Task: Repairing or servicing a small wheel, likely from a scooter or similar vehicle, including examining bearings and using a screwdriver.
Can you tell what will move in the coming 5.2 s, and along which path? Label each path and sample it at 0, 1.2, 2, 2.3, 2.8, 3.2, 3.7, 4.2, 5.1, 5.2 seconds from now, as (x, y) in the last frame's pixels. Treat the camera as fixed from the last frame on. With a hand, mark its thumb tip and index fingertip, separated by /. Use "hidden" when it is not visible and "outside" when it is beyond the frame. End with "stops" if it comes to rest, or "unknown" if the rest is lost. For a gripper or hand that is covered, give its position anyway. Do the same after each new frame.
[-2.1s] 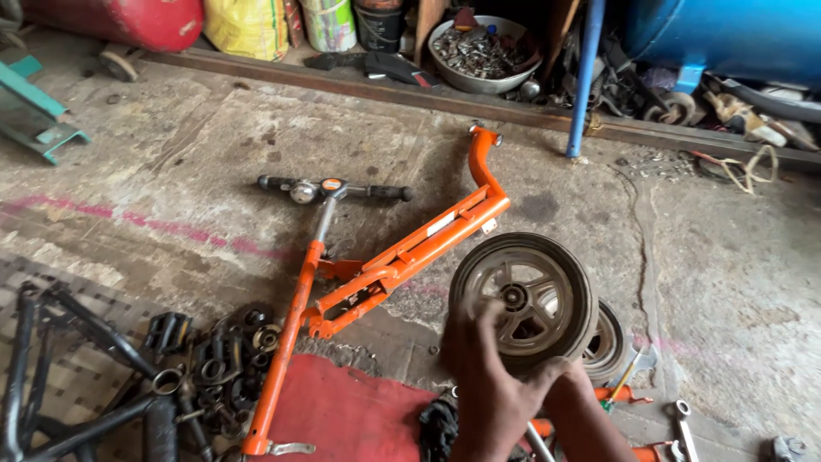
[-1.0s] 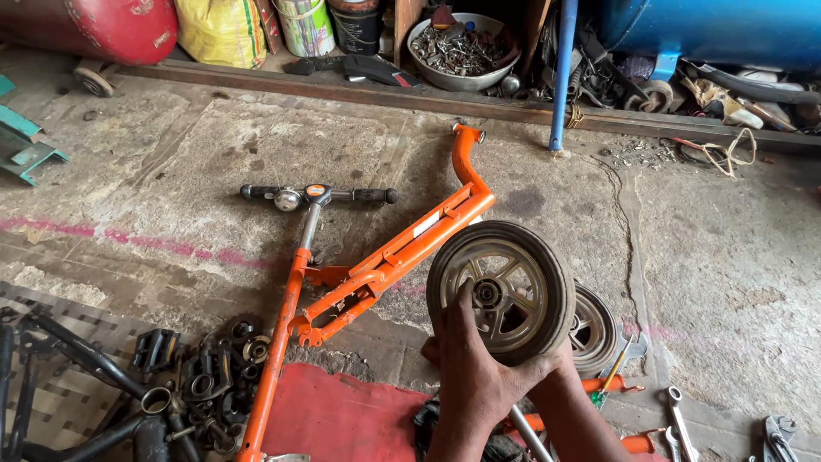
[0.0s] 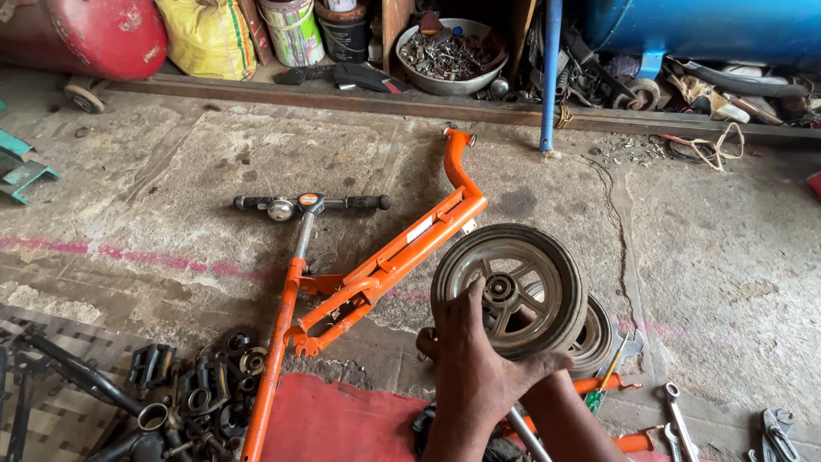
small spoked wheel with grey tyre: (508, 290) (485, 287) (422, 362) (420, 362) (431, 368) (429, 365) (432, 373) (430, 377) (430, 377) (435, 382)
claw hammer with steel handle: (527, 435) (527, 435) (527, 435) (527, 435) (527, 435) (500, 409) (511, 339) (419, 354) (443, 358) (448, 361)
short metal tube: hidden (469, 279) (423, 345) (417, 349) (424, 360) (421, 358) (420, 359) (430, 365) stops
left hand: (566, 357)/(479, 276) (481, 302)/(447, 273) (382, 357)/(396, 350) (418, 369)/(380, 340) (424, 357)/(418, 353) (421, 358)/(415, 352) (422, 364)/(418, 361) (427, 363)/(428, 365) (433, 366)/(428, 367) (433, 369)/(426, 366)

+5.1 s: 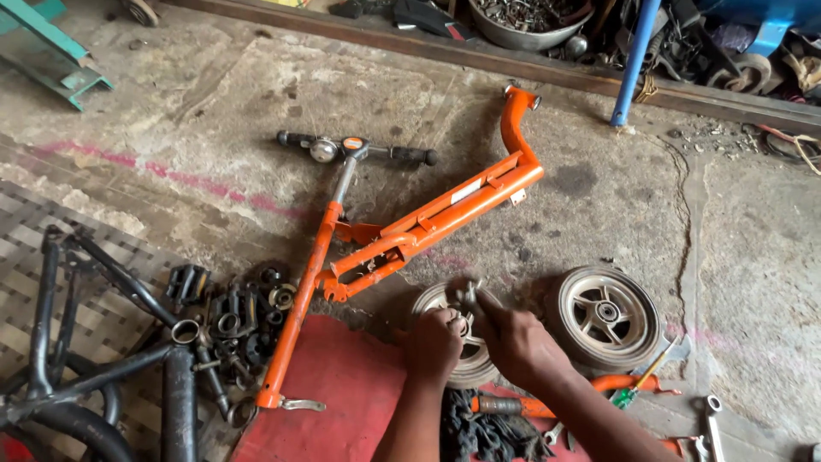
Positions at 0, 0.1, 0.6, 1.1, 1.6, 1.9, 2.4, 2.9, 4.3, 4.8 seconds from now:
small spoked wheel with grey tyre: (455, 334) (460, 339) (464, 331) (437, 307) (430, 318) (439, 317) (467, 305) (483, 292) (471, 310) (465, 291)
claw hammer with steel handle: (484, 312) (487, 316) (550, 332) (548, 356) (562, 377) (562, 377) hidden hidden hidden (562, 360)
left hand: (461, 324)/(455, 324) (460, 326)/(453, 323) (457, 311)/(448, 315) (416, 310)/(433, 305) (408, 312)/(427, 307) (417, 314)/(433, 312) (440, 293)/(444, 298) (475, 281)/(414, 249) (478, 300)/(425, 272) (449, 285)/(432, 274)
right hand: (484, 316)/(480, 293) (480, 318)/(480, 312) (539, 340)/(554, 331) (540, 362)/(555, 346) (487, 336)/(489, 320) (452, 327)/(460, 302) (523, 283)/(480, 294) (534, 300)/(502, 289) (509, 311)/(510, 290) (554, 370)/(568, 366)

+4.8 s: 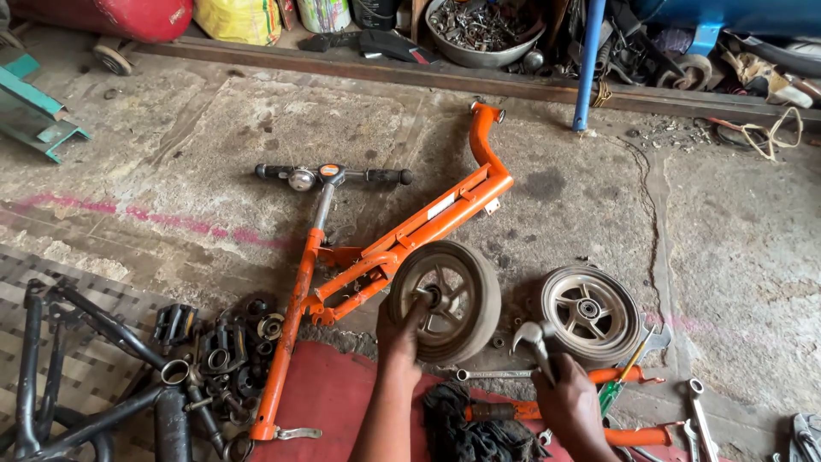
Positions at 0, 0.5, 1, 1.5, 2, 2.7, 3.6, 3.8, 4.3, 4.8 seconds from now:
small spoked wheel with grey tyre: (444, 302) (421, 305) (449, 301) (467, 305) (432, 303) (439, 337) (424, 320) (436, 313) (444, 321) (481, 337)
claw hammer with steel handle: (544, 359) (523, 391) stops
short metal tube: hidden hidden hidden hidden (513, 302) hidden (522, 368) (500, 340) (504, 326) (545, 301)
left hand: (427, 298)/(411, 288) (414, 306)/(434, 303) (428, 302)/(418, 288) (476, 307)/(409, 267) (397, 302)/(384, 302) (388, 341)/(418, 336) (347, 391)/(372, 315) (370, 403)/(372, 291) outside/(387, 283) (483, 414)/(431, 290)
right hand: (537, 370)/(550, 365) (490, 325)/(492, 307) (539, 257)/(498, 266) (474, 316)/(473, 303) (529, 315)/(528, 312) (477, 336)/(475, 337) (529, 397)/(522, 353) (487, 382)/(505, 336) (497, 353)/(502, 331) (532, 323)/(538, 307)

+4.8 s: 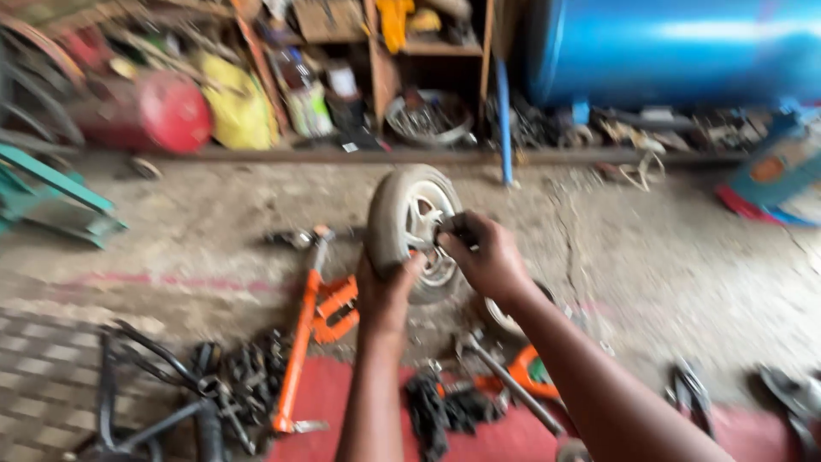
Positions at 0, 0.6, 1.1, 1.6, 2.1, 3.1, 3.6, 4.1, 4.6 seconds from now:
small spoked wheel with grey tyre: (416, 234) (481, 290) (465, 265) (407, 236) (396, 228) (440, 238) (407, 213) (402, 211) (426, 201)
screwdriver with green handle and yellow shaft: (539, 372) (539, 372) (561, 333) (492, 253) (469, 254) (521, 214) (495, 223) (489, 220) (480, 240)
short metal tube: (449, 228) (556, 311) hidden hidden hidden hidden hidden hidden hidden
left hand: (418, 257)/(393, 224) (473, 289)/(462, 279) (430, 270)/(433, 256) (380, 250)/(370, 232) (373, 246)/(354, 223) (395, 244)/(372, 255) (388, 230)/(363, 215) (387, 230)/(357, 213) (429, 232)/(401, 216)
right hand: (444, 238)/(448, 235) (536, 334)/(539, 326) (547, 331)/(558, 334) (499, 264)/(497, 254) (477, 271)/(477, 253) (491, 249)/(506, 240) (493, 240)/(490, 214) (507, 245)/(495, 228) (485, 265)/(473, 231)

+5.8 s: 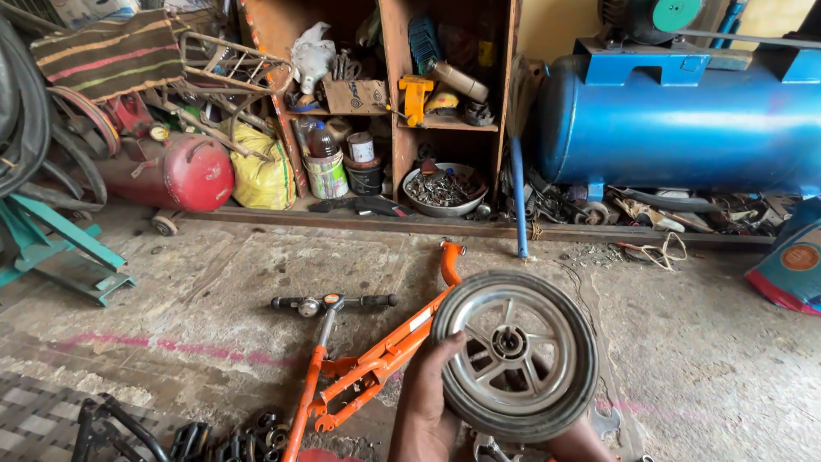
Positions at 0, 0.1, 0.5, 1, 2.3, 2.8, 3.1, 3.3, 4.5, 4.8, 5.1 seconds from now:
small spoked wheel with grey tyre: (513, 355) (511, 353) (489, 314) (452, 298) (442, 298) (441, 299) (444, 303) (445, 303) (467, 298) (440, 291) (456, 316)
screwdriver with green handle and yellow shaft: hidden hidden (590, 344) (543, 339) (513, 342) (514, 344) (521, 338) (511, 344) (562, 356) (602, 333) (584, 362)
left hand: (454, 336)/(465, 325) (451, 336)/(461, 325) (437, 325)/(430, 296) (427, 320)/(398, 292) (429, 317)/(395, 290) (426, 315)/(394, 291) (426, 317)/(397, 293) (424, 315)/(394, 291) (447, 339)/(399, 301) (378, 307)/(351, 269) (403, 318)/(369, 265)

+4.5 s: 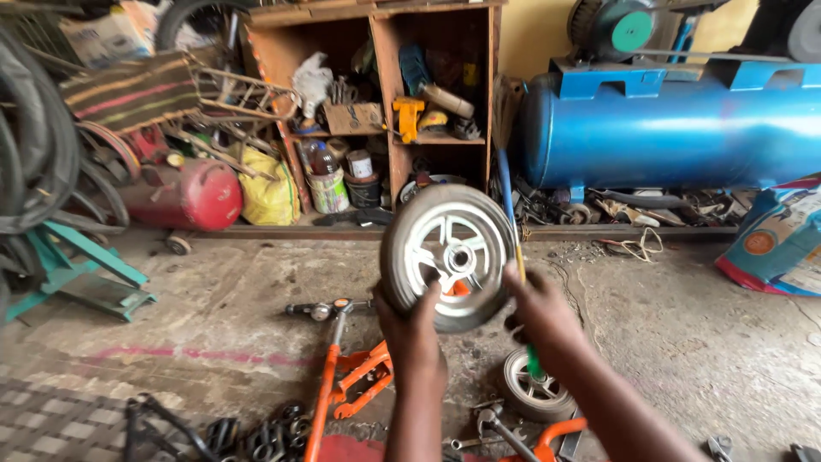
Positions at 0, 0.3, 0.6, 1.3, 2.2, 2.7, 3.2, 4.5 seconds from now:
small spoked wheel with grey tyre: (449, 258) (427, 244) (438, 255) (455, 256) (453, 243) (450, 245) (433, 257) (467, 241)
screwdriver with green handle and yellow shaft: (525, 302) (541, 267) (525, 281) (532, 283) (506, 273) (501, 276) (527, 273) (528, 266)
left hand: (435, 286)/(398, 266) (385, 253)/(363, 234) (403, 254)/(377, 227) (434, 255)/(398, 225) (423, 247)/(388, 216) (416, 244)/(384, 221) (400, 254)/(377, 239) (456, 273)/(411, 233)
right hand: (513, 267)/(506, 277) (546, 278)/(531, 263) (531, 294)/(518, 263) (535, 290)/(518, 273) (514, 287)/(512, 275) (506, 284)/(489, 287) (521, 265)/(502, 266) (494, 268)/(494, 270)

